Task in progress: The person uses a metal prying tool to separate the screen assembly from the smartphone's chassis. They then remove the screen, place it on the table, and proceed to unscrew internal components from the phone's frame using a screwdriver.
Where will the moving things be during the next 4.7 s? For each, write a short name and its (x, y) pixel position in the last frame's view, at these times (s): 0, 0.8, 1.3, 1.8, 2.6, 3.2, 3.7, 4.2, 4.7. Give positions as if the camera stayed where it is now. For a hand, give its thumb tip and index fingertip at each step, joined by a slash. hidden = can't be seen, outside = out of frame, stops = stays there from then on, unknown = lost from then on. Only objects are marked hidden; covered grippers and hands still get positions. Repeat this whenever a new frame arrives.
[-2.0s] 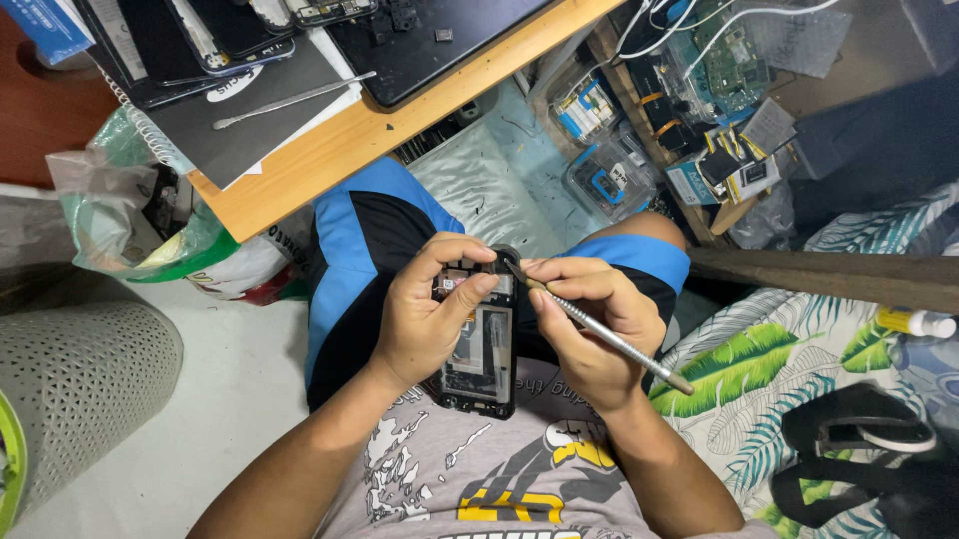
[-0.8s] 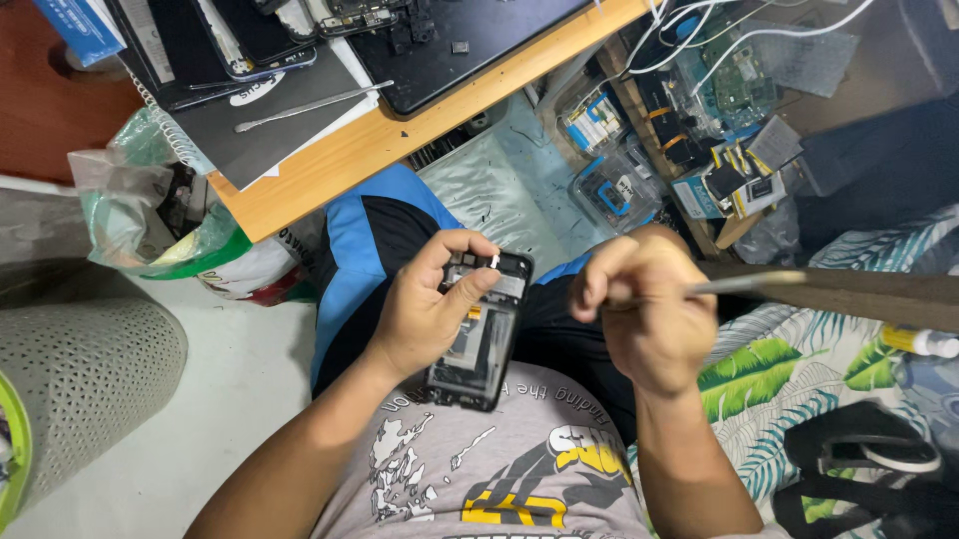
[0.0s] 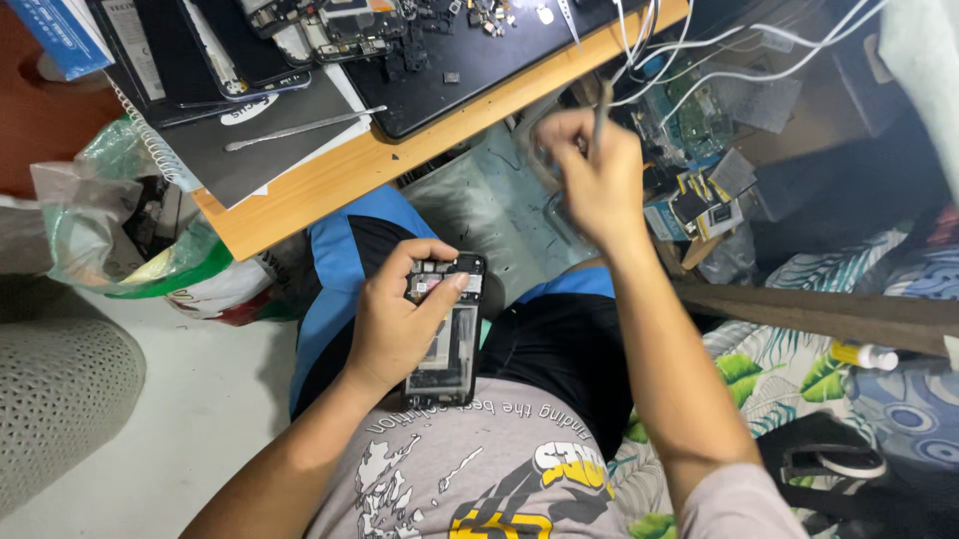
black opened smartphone: (445, 332) (442, 339) (445, 338) (462, 345) (467, 342) (467, 344) (479, 339) stops
silver metal prying knife: (599, 120) (490, 36) (577, 202) (564, 262) (577, 256) (519, 319) (546, 306) (544, 296) (541, 295)
left hand: (461, 281)/(452, 263) (456, 277)/(446, 265) (450, 276)/(445, 257) (473, 294)/(459, 264) (424, 290)/(471, 254) (431, 290)/(496, 290) (469, 348)/(484, 267) (484, 358)/(468, 252) (484, 357)/(465, 255)
right hand: (552, 137)/(546, 136) (465, 69)/(482, 73) (511, 231)/(508, 223) (498, 285)/(502, 271) (524, 269)/(510, 267) (483, 327)/(477, 298) (503, 318)/(498, 312) (500, 326)/(493, 326) (493, 323)/(491, 328)

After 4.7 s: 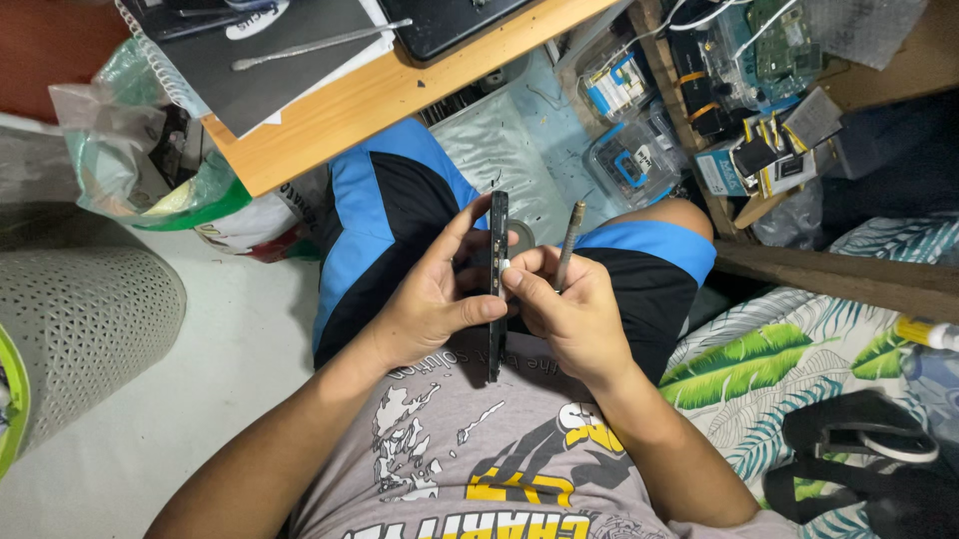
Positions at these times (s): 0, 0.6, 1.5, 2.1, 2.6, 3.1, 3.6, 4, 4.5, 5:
black opened smartphone: (496, 286) (487, 267) (445, 214) (464, 203) (475, 201) (478, 202) (469, 202) (467, 198) (463, 189) (451, 161)
silver metal prying knife: (568, 247) (552, 268) (675, 113) (637, 239) (490, 235) (495, 231) (519, 226) (562, 207) (502, 171) (481, 173)
left hand: (501, 309)/(487, 200) (474, 289)/(489, 198) (392, 185)/(470, 172) (414, 178)/(485, 159) (431, 185)/(485, 152) (444, 191)/(487, 157) (425, 185)/(467, 145) (423, 183)/(468, 146) (437, 192)/(457, 141) (436, 187)/(442, 134)
right hand: (514, 274)/(511, 280) (497, 286)/(502, 264) (636, 106)/(649, 111) (607, 228)/(616, 224) (461, 250)/(474, 232) (471, 240)/(486, 240) (499, 231)/(506, 232) (516, 224)/(525, 213) (462, 201)/(462, 209) (461, 198)/(464, 205)

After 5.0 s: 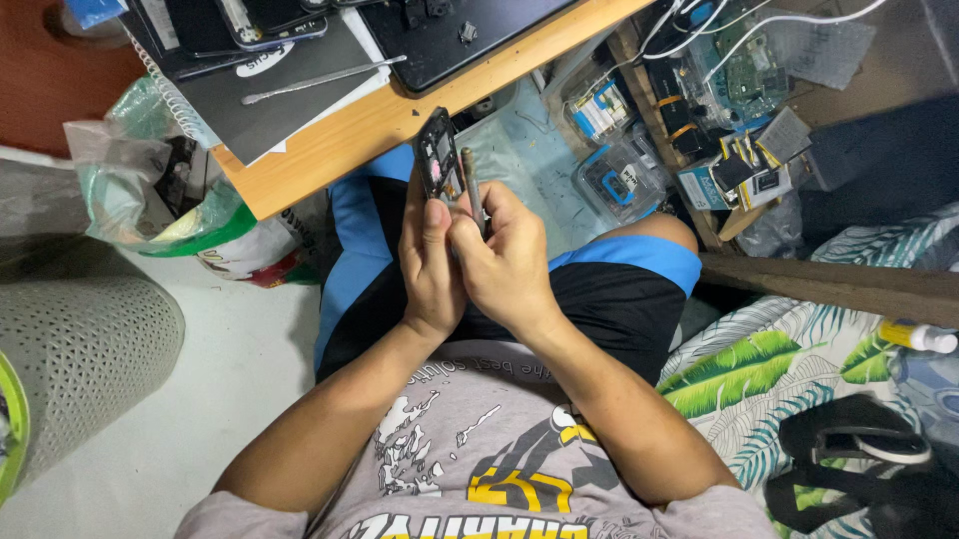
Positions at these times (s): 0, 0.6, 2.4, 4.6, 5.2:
black opened smartphone: (444, 180) (454, 180) (437, 228) (481, 220) (486, 258)
silver metal prying knife: (472, 190) (508, 180) (593, 174) hidden hidden
left hand: (431, 204)/(435, 156) (423, 177)/(473, 155) (455, 234)/(465, 204) (494, 234)/(507, 209) (447, 215)/(518, 242)
right hand: (454, 214)/(457, 220) (504, 189)/(515, 196) (634, 178)/(638, 173) unknown

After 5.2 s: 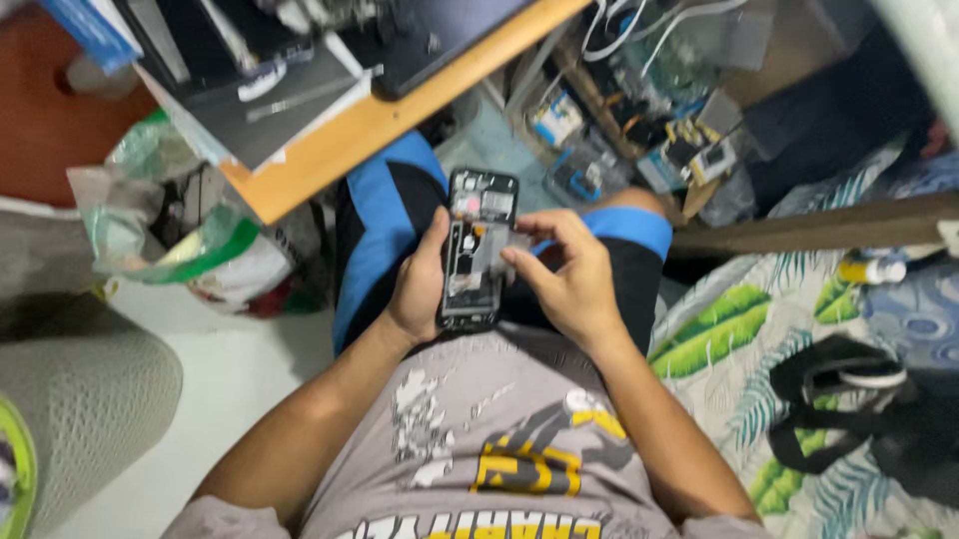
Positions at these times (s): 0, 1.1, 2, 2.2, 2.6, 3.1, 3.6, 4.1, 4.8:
black opened smartphone: (477, 250) (488, 260) (467, 254) (468, 258) (480, 267) (486, 277) (472, 245) (481, 239) (486, 265)
clear plastic film piece: (505, 249) (496, 299) (542, 262) (548, 263) (512, 263) hidden hidden hidden hidden
left hand: (438, 214)/(504, 233) (451, 240)/(517, 243) (413, 219)/(487, 211) (419, 219)/(490, 217) (435, 230)/(509, 242) (450, 244)/(502, 260) (418, 215)/(496, 208) (455, 293)/(426, 200) (462, 287)/(490, 240)
right hand: (509, 254)/(523, 223) (477, 330)/(490, 317) (558, 272)/(560, 275) (565, 270)/(570, 266) (531, 260)/(537, 241) (498, 269)/(504, 249) (501, 290)/(496, 290) (523, 289)/(536, 290) (539, 295)/(549, 246)

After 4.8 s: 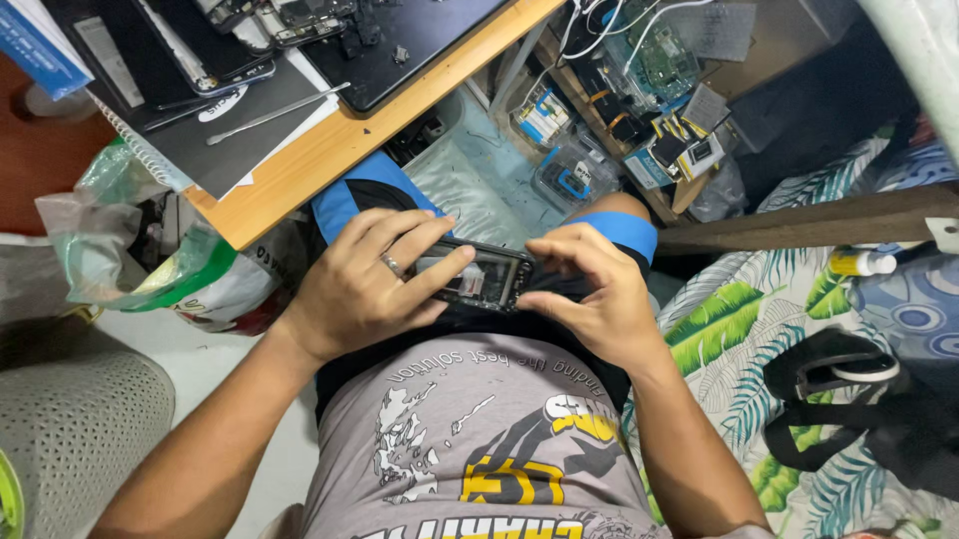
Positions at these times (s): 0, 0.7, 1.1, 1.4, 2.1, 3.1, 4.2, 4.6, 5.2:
black opened smartphone: (465, 274) (468, 277) (457, 266) (459, 263) (408, 254) (379, 266) (434, 265) (421, 263) (420, 267)
clear plastic film piece: hidden (491, 216) (544, 191) (537, 217) hidden hidden hidden hidden hidden
left hand: (442, 298)/(466, 250) (464, 310)/(461, 258) (458, 307)/(447, 239) (457, 300)/(446, 234) (367, 251)/(436, 235) (331, 258)/(402, 245) (396, 244)/(459, 252) (381, 246)/(452, 240) (377, 248)/(450, 245)
right hand: (522, 302)/(530, 251) (511, 222)/(501, 206) (560, 198)/(566, 182) (553, 219)/(554, 213) (518, 222)/(522, 214) (575, 148)/(578, 130) outside unknown

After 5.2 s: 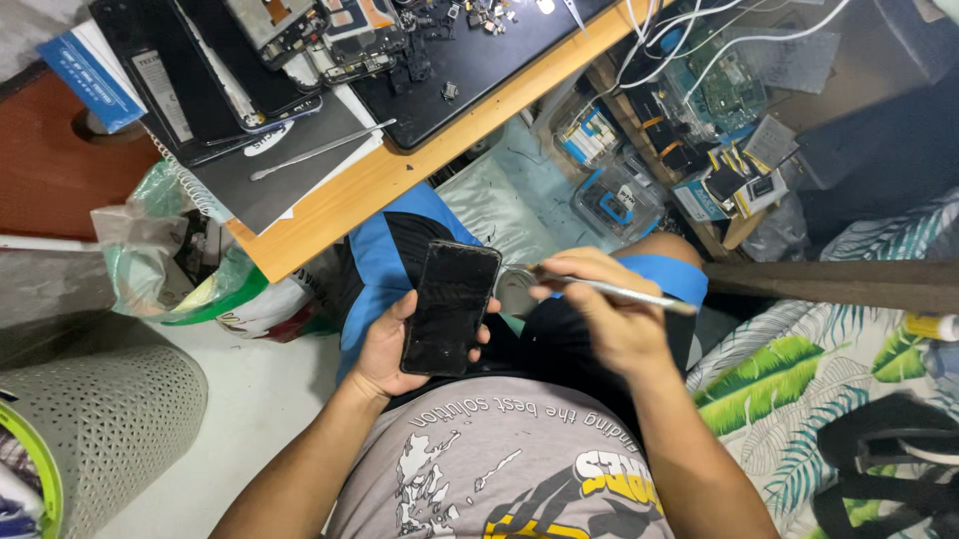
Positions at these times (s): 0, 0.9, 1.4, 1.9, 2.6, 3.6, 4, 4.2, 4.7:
black opened smartphone: (450, 308) (452, 315) (453, 316) (453, 322) (453, 322) (456, 294) (470, 288) (463, 279) (457, 280)
silver metal prying knife: (611, 290) (594, 313) (586, 329) (608, 304) (605, 294) (539, 304) (514, 307) (532, 315) (523, 312)
left hand: (407, 290)/(481, 284) (408, 297)/(486, 290) (411, 302)/(487, 292) (411, 303)/(487, 295) (410, 305)/(486, 299) (413, 279)/(491, 253) (428, 265)/(508, 244) (420, 264)/(498, 243) (410, 263)/(489, 246)
right hand: (572, 287)/(556, 265) (541, 287)/(545, 279) (537, 293)/(540, 285) (545, 292)/(546, 283) (548, 285)/(551, 281) (591, 268)/(592, 269) (522, 320)/(513, 315) (645, 260)/(640, 242) outside

